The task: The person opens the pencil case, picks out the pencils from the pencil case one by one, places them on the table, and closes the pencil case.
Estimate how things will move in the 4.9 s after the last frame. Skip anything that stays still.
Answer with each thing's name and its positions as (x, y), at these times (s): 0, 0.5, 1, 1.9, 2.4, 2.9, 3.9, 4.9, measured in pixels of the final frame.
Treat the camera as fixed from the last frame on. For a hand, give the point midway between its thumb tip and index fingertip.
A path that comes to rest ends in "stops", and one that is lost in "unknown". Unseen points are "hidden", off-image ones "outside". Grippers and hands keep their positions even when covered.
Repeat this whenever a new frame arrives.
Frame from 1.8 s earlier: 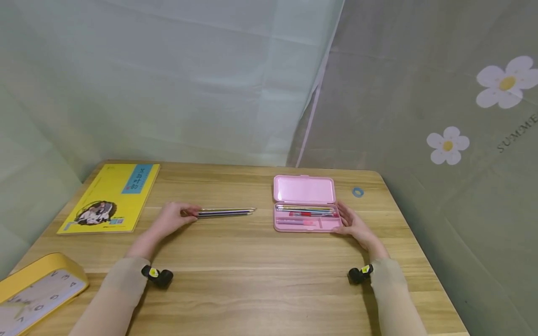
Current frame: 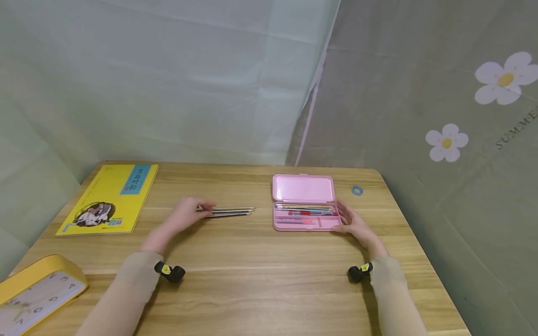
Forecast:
left hand: (203, 209) (240, 199) (269, 196) (280, 202) stops

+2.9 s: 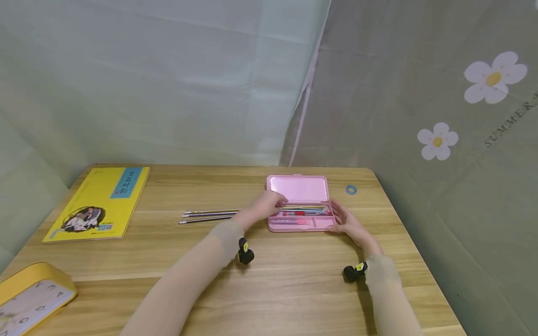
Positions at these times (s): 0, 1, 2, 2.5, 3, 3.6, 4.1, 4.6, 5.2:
yellow pencil: (299, 207) (299, 207) (298, 206) (293, 201) (269, 194) (216, 203) (209, 219) (209, 224) (208, 226)
left hand: (275, 206) (276, 205) (274, 204) (262, 201) (238, 195) (188, 205) (179, 218) (180, 222) (180, 222)

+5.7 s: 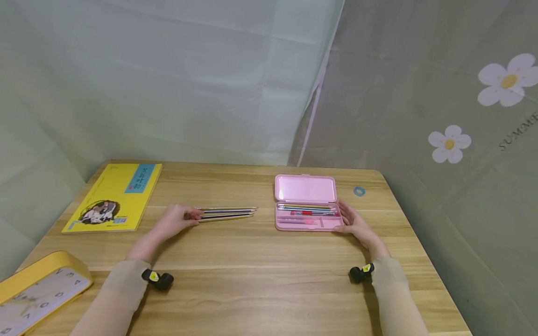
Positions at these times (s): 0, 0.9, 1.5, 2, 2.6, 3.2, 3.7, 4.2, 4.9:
left hand: (191, 218) (192, 219) (219, 212) (261, 199) (279, 194) (279, 202) stops

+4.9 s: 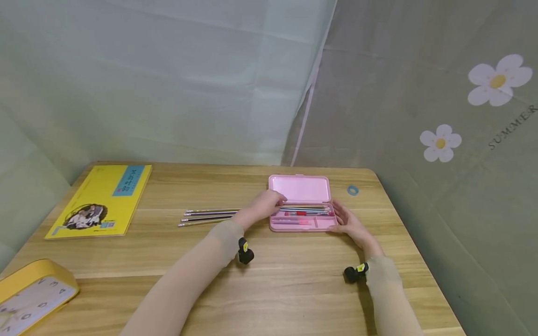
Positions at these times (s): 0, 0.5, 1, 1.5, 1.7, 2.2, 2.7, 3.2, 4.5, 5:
yellow pencil: (301, 206) (301, 206) (301, 207) (300, 206) (300, 205) (296, 203) (281, 196) (250, 200) (215, 224) (215, 225)
left hand: (274, 204) (275, 204) (275, 206) (274, 205) (273, 204) (266, 203) (250, 197) (218, 201) (185, 225) (184, 226)

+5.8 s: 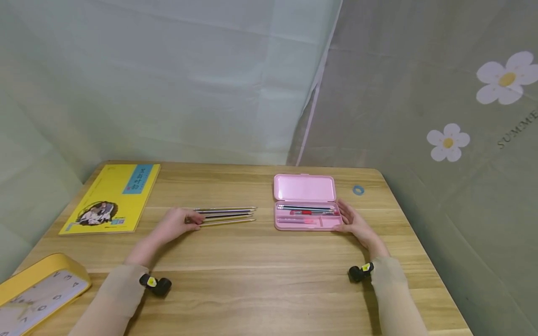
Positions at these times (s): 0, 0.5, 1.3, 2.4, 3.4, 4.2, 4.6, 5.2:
left hand: (192, 224) (201, 220) (242, 197) (278, 196) (281, 207) stops

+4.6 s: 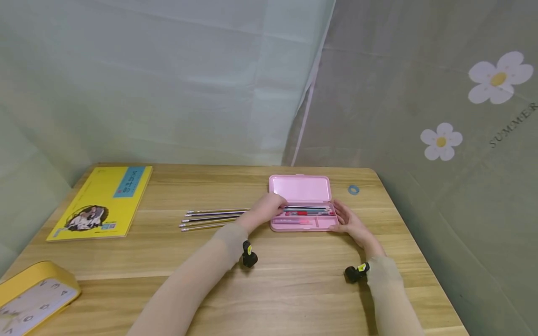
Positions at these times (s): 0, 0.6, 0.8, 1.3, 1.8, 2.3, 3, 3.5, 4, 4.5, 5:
light blue pencil: (302, 208) (302, 208) (302, 208) (303, 207) (296, 200) (265, 193) (222, 208) (214, 223) (215, 226) (215, 230) (216, 231)
left hand: (277, 207) (277, 208) (277, 207) (277, 205) (265, 200) (234, 195) (192, 212) (183, 225) (185, 229) stops

